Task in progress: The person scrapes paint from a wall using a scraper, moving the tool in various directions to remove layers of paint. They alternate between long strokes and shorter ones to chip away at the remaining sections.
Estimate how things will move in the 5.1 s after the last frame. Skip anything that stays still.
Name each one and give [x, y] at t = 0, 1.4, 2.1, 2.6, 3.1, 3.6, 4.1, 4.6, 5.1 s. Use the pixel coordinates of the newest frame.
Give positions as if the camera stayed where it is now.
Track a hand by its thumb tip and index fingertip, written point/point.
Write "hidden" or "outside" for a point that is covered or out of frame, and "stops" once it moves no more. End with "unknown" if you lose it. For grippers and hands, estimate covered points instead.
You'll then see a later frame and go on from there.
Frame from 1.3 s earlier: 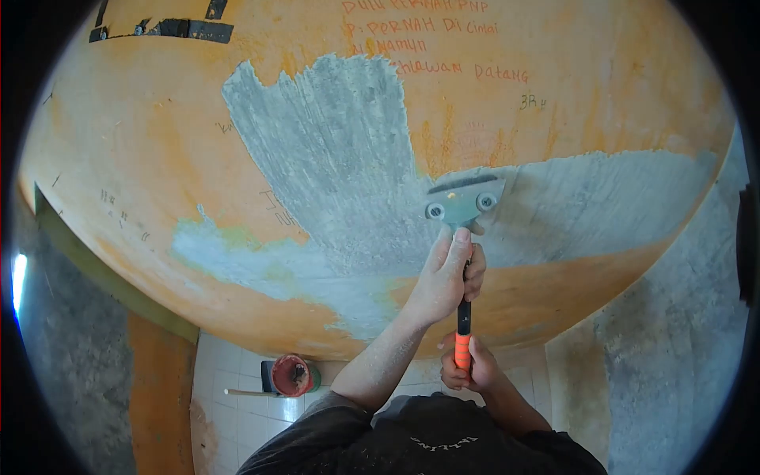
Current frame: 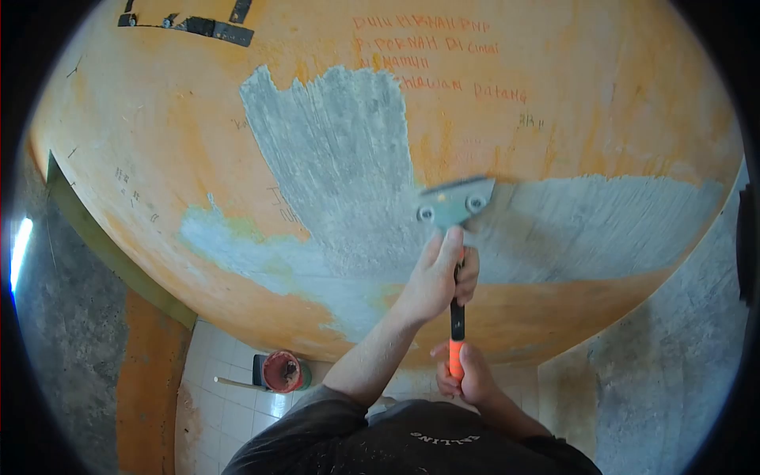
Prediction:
paint scraper with orange and black handle: [458, 277] [448, 283] [441, 280] [443, 278] [441, 281] [437, 288] [412, 285] [418, 270] [412, 277]
left hand: [454, 224]/[477, 232] [442, 228]/[468, 238] [444, 226]/[464, 238] [448, 224]/[468, 232] [449, 227]/[463, 236] [440, 242]/[456, 244] [372, 230]/[417, 240] [374, 207]/[424, 221] [374, 208]/[421, 222]
right hand: [470, 344]/[433, 355] [459, 347]/[424, 359] [445, 349]/[406, 355] [439, 348]/[398, 350] [446, 350]/[404, 352] [441, 354]/[404, 355] [425, 368]/[444, 358] [433, 374]/[452, 354] [428, 371]/[446, 350]

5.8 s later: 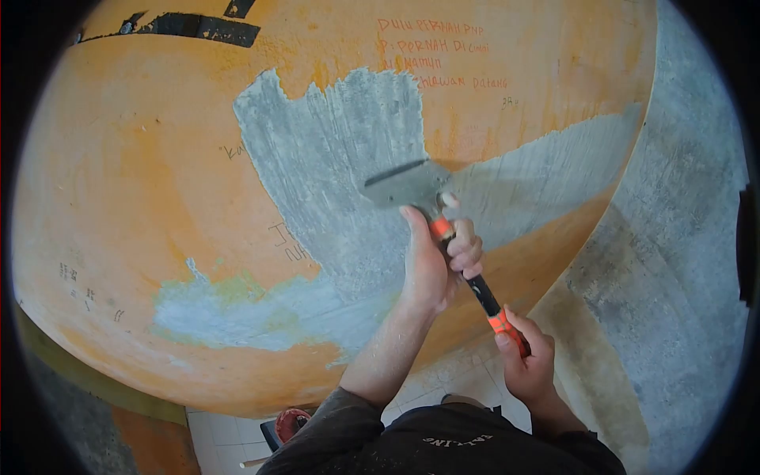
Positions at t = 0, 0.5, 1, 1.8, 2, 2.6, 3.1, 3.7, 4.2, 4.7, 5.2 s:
paint scraper with orange and black handle: [457, 253] [460, 256] [464, 240] [467, 213] [461, 244] [469, 228] [473, 236] [478, 226] [477, 222] [484, 209] [484, 191]
left hand: [397, 202]/[456, 201] [400, 206]/[458, 204] [402, 187]/[462, 186] [385, 149]/[453, 146] unknown
right hand: [502, 338]/[506, 313] [503, 339]/[507, 315] [514, 326]/[517, 299] [514, 305]/[517, 274] [513, 328]/[515, 302] [521, 314]/[522, 288] [526, 317]/[525, 293] [535, 314]/[533, 288] [526, 312]/[525, 288] [546, 301]/[543, 272] [537, 284]/[535, 254]

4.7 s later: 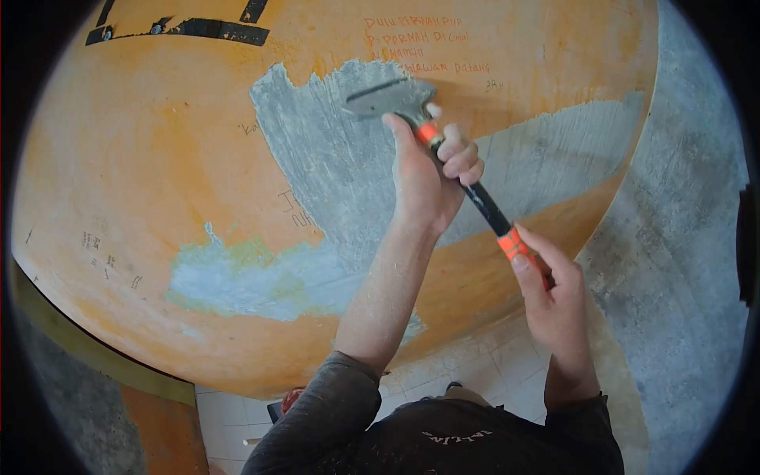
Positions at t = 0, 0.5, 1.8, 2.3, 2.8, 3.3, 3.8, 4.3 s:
paint scraper with orange and black handle: [457, 172] [456, 156] [505, 268] [505, 230] [501, 226] [501, 231] [499, 229] [475, 253]
left hand: [380, 114]/[436, 118] [382, 97]/[439, 97] [483, 236]/[504, 239] [493, 194]/[505, 197] [491, 189]/[503, 192] [491, 191]/[502, 196] [488, 190]/[500, 193] [454, 208]/[471, 213]
right hand: [520, 259]/[519, 234] [511, 242]/[511, 216] [534, 309]/[513, 307] [533, 266]/[508, 276] [527, 267]/[501, 279] [526, 267]/[500, 278] [525, 266]/[499, 279] [503, 291]/[478, 299]

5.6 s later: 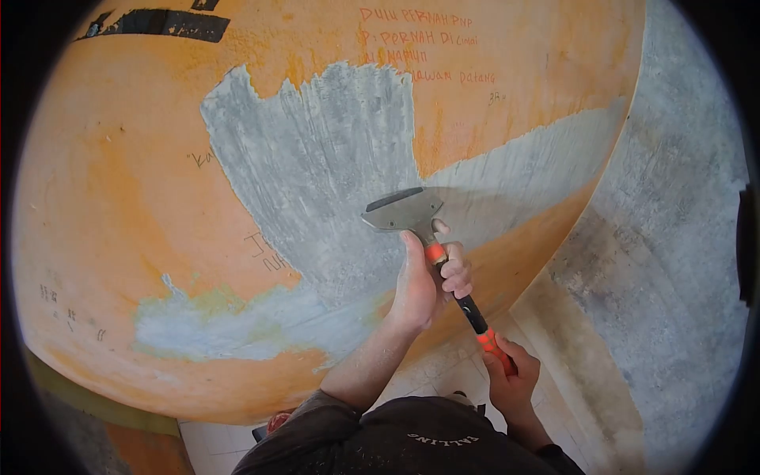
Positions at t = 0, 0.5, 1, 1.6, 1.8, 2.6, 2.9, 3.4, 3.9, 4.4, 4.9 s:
paint scraper with orange and black handle: [451, 277] [451, 274] [454, 266] [455, 253] [452, 266] [454, 243] [455, 232] [452, 248] [463, 214] [461, 216] [474, 192]
left hand: [399, 228]/[448, 228] [396, 228]/[448, 228] [399, 218]/[451, 218] [394, 209]/[451, 204] [394, 216]/[449, 210] [387, 195]/[453, 189] [385, 178]/[452, 172] [389, 197]/[453, 188] [396, 166]/[476, 171] [386, 152]/[464, 147] [388, 121]/[465, 111]
right hand: [486, 355]/[496, 337] [489, 356]/[501, 335] [491, 348]/[502, 329] [497, 341]/[508, 321] [495, 343]/[505, 323] [498, 340]/[509, 318] [500, 332]/[510, 308] [501, 342]/[511, 319] [518, 318]/[526, 291] [520, 322]/[528, 296] [534, 302]/[540, 276]

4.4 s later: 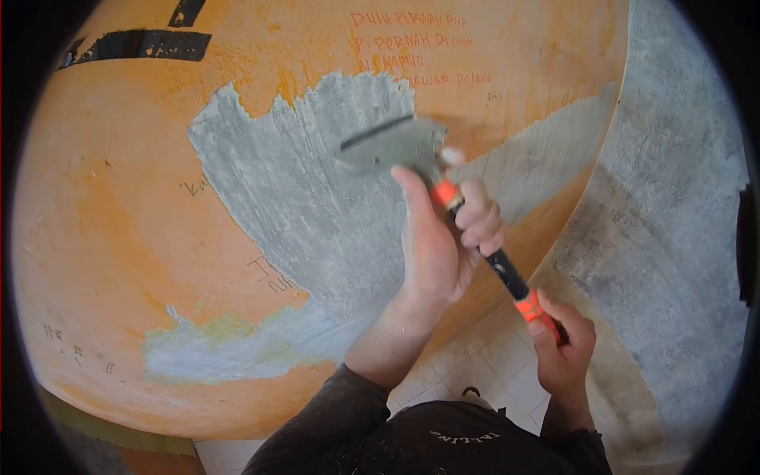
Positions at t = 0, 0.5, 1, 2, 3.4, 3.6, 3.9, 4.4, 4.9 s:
paint scraper with orange and black handle: [470, 226] [482, 200] [460, 272] [477, 266] [473, 272] [479, 254] [478, 257] [477, 252] [479, 266]
left hand: [389, 166]/[471, 156] [390, 134]/[470, 118] [409, 235]/[456, 229] [423, 237]/[468, 221] [415, 243]/[460, 227] [416, 211]/[465, 200] [415, 221]/[465, 207] [413, 219]/[464, 204] [412, 226]/[468, 220]
right hand: [533, 324]/[539, 297] [546, 304]/[550, 277] [500, 339]/[503, 317] [525, 323]/[518, 302] [521, 324]/[514, 302] [524, 310]/[518, 287] [523, 312]/[517, 289] [525, 310]/[516, 290] [526, 316]/[520, 294]

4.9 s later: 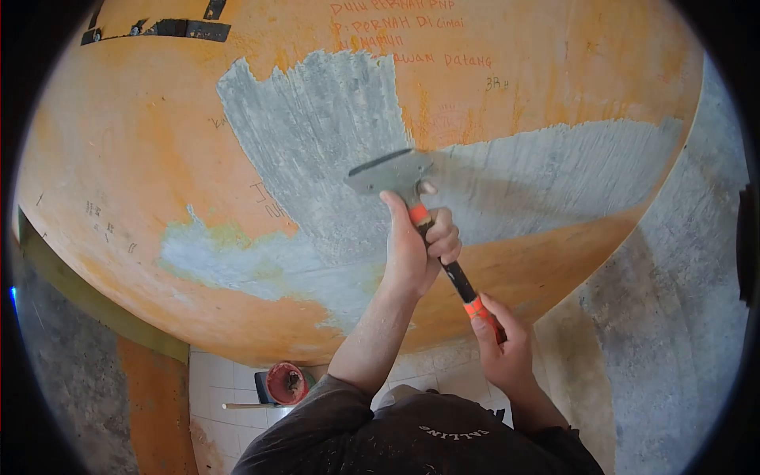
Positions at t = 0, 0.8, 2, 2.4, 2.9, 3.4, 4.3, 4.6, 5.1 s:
paint scraper with orange and black handle: [438, 245] [436, 241] [435, 225] [432, 214] [425, 235] [427, 208] [426, 200] [429, 187] [427, 205]
left hand: [378, 186]/[435, 195] [381, 181]/[433, 185] [370, 161]/[431, 162] [366, 146]/[426, 150] [364, 167]/[420, 180] [362, 135]/[421, 149] [357, 121]/[421, 133] [357, 108]/[419, 139] [362, 125]/[426, 163]
right hand: [478, 318]/[483, 294] [473, 318]/[479, 293] [481, 311]/[483, 289] [478, 310]/[483, 291] [471, 322]/[475, 302] [474, 307]/[477, 283] [475, 300]/[478, 277] [478, 288]/[478, 268] [476, 300]/[476, 283]

